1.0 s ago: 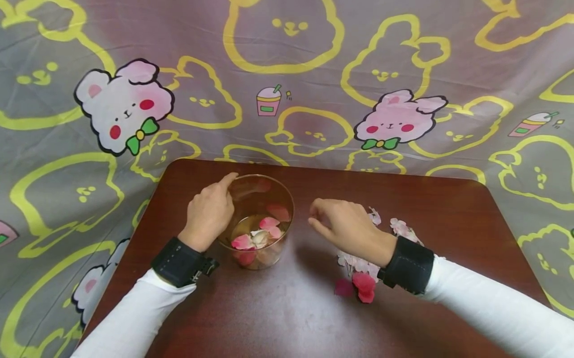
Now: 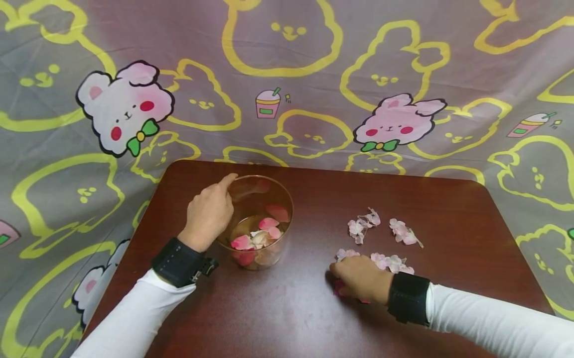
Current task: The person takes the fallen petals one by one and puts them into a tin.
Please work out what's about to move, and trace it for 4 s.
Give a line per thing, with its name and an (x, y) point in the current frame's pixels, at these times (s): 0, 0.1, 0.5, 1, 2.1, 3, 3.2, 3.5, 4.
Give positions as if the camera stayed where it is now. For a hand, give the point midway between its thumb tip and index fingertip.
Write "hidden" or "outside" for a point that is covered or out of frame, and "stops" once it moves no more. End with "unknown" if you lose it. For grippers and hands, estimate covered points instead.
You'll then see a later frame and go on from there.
dark magenta rose petal: (340, 288) (340, 288) hidden hidden (307, 224) (276, 211) (274, 214) (275, 233) (275, 233)
right hand: (326, 281) (326, 282) (322, 280) (315, 265) (291, 227) (264, 216) (263, 219) (264, 220) (278, 222)

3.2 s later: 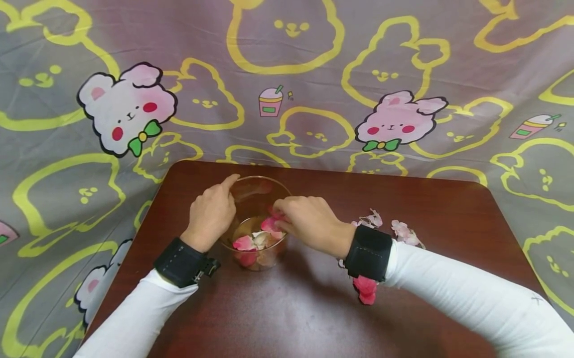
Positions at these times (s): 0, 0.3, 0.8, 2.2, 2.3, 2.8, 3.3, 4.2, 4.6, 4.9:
dark magenta rose petal: (275, 214) (277, 234) stops
red-pink rose petal: (365, 289) (365, 289) (365, 289) hidden hidden hidden hidden (316, 219) (303, 210) (293, 205)
right hand: (265, 219) (265, 220) (279, 222) (342, 277) (342, 275) (339, 271) (329, 256) (306, 224) (293, 215) (285, 212)

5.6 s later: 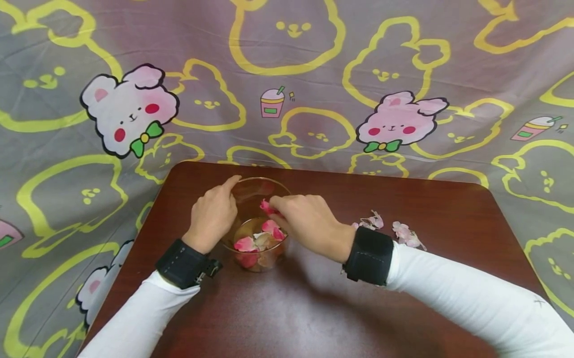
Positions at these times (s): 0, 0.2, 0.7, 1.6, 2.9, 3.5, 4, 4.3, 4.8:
red-pink rose petal: (267, 207) (263, 242) stops
small pale pink blossom sprig: (374, 220) (374, 220) (374, 220) (374, 220) (368, 203) (345, 199) (317, 203) (301, 208) (278, 221)
right hand: (261, 217) (259, 223) (274, 203) (351, 199) (359, 198) (337, 196) (311, 198) (295, 203) (272, 208)

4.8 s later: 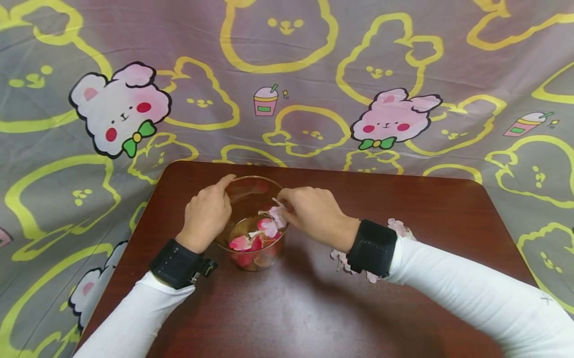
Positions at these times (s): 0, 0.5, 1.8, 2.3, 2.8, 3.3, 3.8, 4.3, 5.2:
pale pink blossom cluster: (341, 260) (341, 260) (341, 260) (346, 260) (338, 248) (328, 225) (318, 210) (301, 206) (271, 226)
right hand: (267, 207) (277, 205) (330, 252) (329, 250) (324, 240) (317, 219) (308, 205) (291, 199) (261, 201)

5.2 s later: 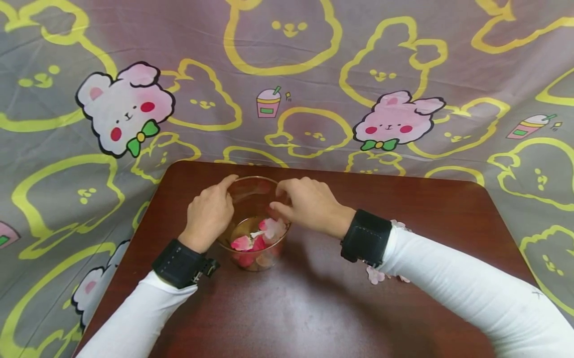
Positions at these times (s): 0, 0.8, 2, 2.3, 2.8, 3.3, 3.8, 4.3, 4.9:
pale pink blossom sprig: (356, 231) (356, 231) (356, 231) (356, 233) (357, 235) (346, 217) (320, 200) (293, 201) (266, 238)
right hand: (264, 201) (288, 193) (347, 226) (349, 233) (346, 229) (336, 211) (315, 195) (287, 194) (269, 199)

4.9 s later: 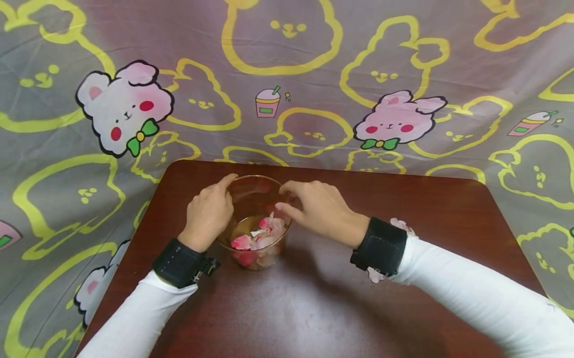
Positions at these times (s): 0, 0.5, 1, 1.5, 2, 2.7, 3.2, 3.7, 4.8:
pale pink blossom sprig with stem: (401, 226) (401, 226) (401, 226) (405, 229) (390, 211) (351, 201) (311, 195) (272, 198) (262, 236)
right hand: (269, 199) (342, 195) (382, 222) (391, 220) (374, 205) (337, 195) (302, 188) (265, 190) (274, 187)

